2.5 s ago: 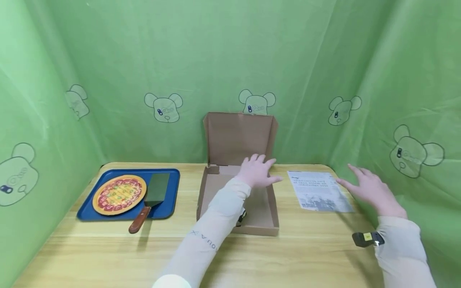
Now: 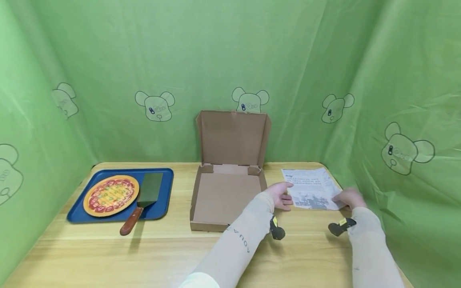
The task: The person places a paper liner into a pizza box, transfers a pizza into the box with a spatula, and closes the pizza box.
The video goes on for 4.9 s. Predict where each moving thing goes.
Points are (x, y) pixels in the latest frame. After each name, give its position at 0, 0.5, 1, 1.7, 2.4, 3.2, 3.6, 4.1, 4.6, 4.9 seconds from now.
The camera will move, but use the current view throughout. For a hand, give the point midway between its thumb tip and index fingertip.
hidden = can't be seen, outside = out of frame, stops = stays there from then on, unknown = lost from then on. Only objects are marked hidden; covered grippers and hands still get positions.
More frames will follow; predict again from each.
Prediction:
white printed paper liner: (311, 188) (314, 186) (312, 184) (311, 180) (302, 177) (265, 176) (245, 176) (231, 177) (229, 185) (230, 193)
left hand: (300, 188) (298, 188) (301, 188) (304, 188) (290, 183) (253, 182) (231, 182) (218, 182) (217, 187) (218, 192)

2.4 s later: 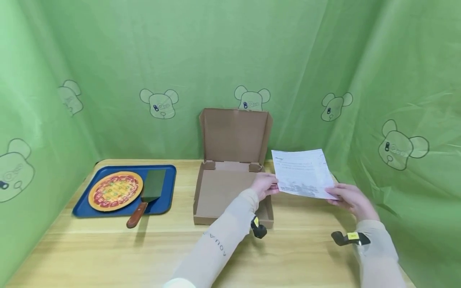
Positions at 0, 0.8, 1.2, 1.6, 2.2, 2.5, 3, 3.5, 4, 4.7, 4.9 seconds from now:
white printed paper liner: (303, 173) (268, 171) (248, 172) (234, 173) (232, 181) (233, 188) (233, 191) stops
left hand: (291, 179) (255, 178) (234, 178) (221, 178) (219, 183) (221, 188) (221, 189) (220, 188) (219, 194) (222, 188) (226, 178)
right hand: (335, 189) (299, 186) (279, 186) (265, 185) (266, 188) (266, 193) (265, 195) (264, 195) (266, 197) (267, 194) (265, 190)

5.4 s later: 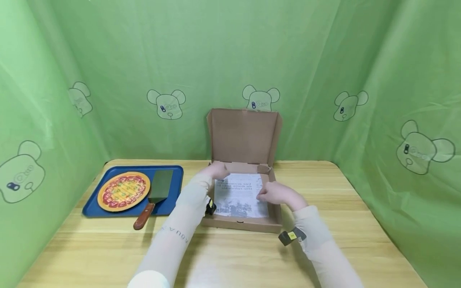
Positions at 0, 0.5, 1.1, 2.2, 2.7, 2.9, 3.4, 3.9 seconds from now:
left hand: (239, 174) (241, 178) (235, 176) (236, 187) (236, 178) (230, 174) (213, 174) (193, 176)
right hand: (268, 198) (267, 211) (267, 195) (266, 184) (266, 178) (266, 176) (258, 180) (239, 186)

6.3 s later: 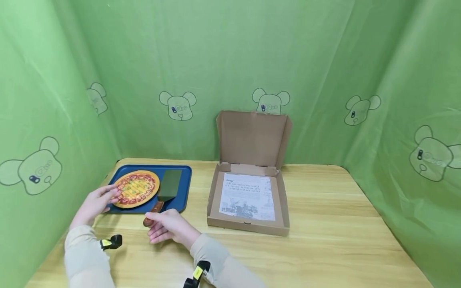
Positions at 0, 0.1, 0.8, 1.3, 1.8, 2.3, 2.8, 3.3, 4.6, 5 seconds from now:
metal spatula with wooden handle: (167, 194) (168, 194) (169, 194) (171, 183) (174, 178) (170, 173) (163, 169) (165, 172) (174, 170) (183, 167)
left hand: (131, 187) (131, 186) (142, 179) (165, 181) (180, 185) (178, 180) (178, 177) (186, 178) (185, 184) (149, 177)
right hand: (159, 219) (160, 218) (171, 213) (176, 208) (177, 208) (183, 204) (192, 196) (204, 183) (216, 173) (225, 168)

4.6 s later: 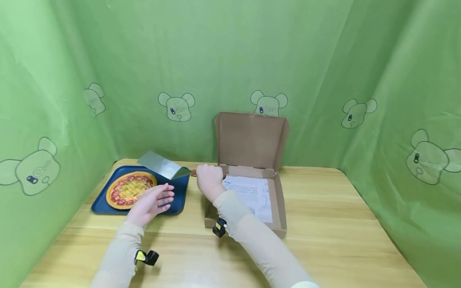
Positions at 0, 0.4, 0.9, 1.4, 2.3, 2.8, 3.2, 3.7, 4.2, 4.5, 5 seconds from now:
metal spatula with wooden handle: (171, 170) (181, 169) (192, 173) (195, 177) (190, 183) (183, 181) (174, 184) (167, 184) (151, 190) stops
left hand: (183, 185) (146, 178) (112, 180) (111, 197) (115, 209) stops
right hand: (214, 174) (223, 170) (232, 168) (231, 169) (223, 166) (212, 158) (202, 163) (195, 162) (180, 180) (176, 181) (173, 186)

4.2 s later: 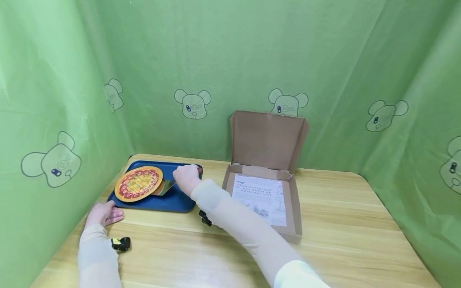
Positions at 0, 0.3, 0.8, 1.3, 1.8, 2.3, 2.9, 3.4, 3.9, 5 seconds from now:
metal spatula with wooden handle: (165, 187) (162, 187) (162, 187) (166, 185) (171, 181) (182, 176) (202, 178) (221, 184) (238, 181) (289, 183)
round toy pizza: (139, 184) (139, 183) (140, 183) (142, 182) (146, 178) (156, 173) (172, 176) (190, 179) (207, 177) (255, 179)
left hand: (130, 203) (129, 204) (130, 203) (130, 203) (130, 203) (130, 204) (130, 204) (132, 205) (152, 187) (206, 175)
right hand: (194, 178) (189, 179) (186, 183) (190, 181) (197, 177) (208, 174) (231, 177) (250, 182) (270, 182) (321, 183)

